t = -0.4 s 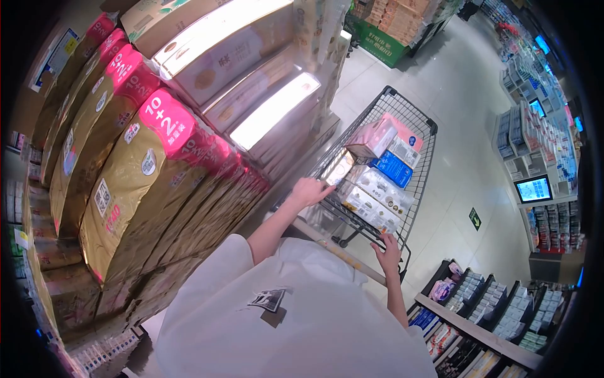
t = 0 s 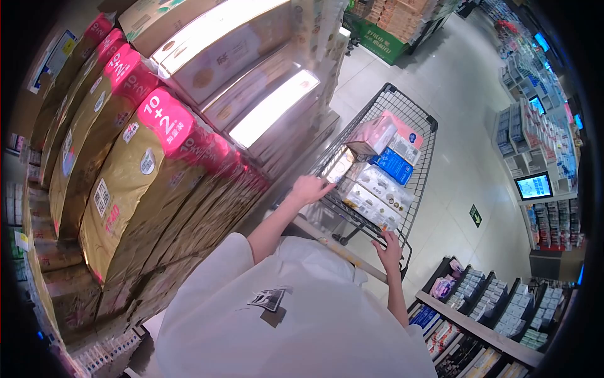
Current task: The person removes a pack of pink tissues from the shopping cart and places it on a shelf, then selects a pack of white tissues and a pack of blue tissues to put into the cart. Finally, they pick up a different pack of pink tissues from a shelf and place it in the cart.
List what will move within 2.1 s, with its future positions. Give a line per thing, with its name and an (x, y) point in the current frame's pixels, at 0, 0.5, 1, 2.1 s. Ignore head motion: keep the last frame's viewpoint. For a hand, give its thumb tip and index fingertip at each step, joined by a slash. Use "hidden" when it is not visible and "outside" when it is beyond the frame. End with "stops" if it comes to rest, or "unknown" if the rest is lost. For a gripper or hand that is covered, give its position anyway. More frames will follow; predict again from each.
left hand: (334, 187)/(325, 185) (334, 186)/(324, 186) (332, 181)/(321, 179) (326, 176)/(316, 174)
right hand: (373, 242)/(382, 236) (372, 242)/(380, 236) (367, 238)/(376, 233) (362, 237)/(370, 233)

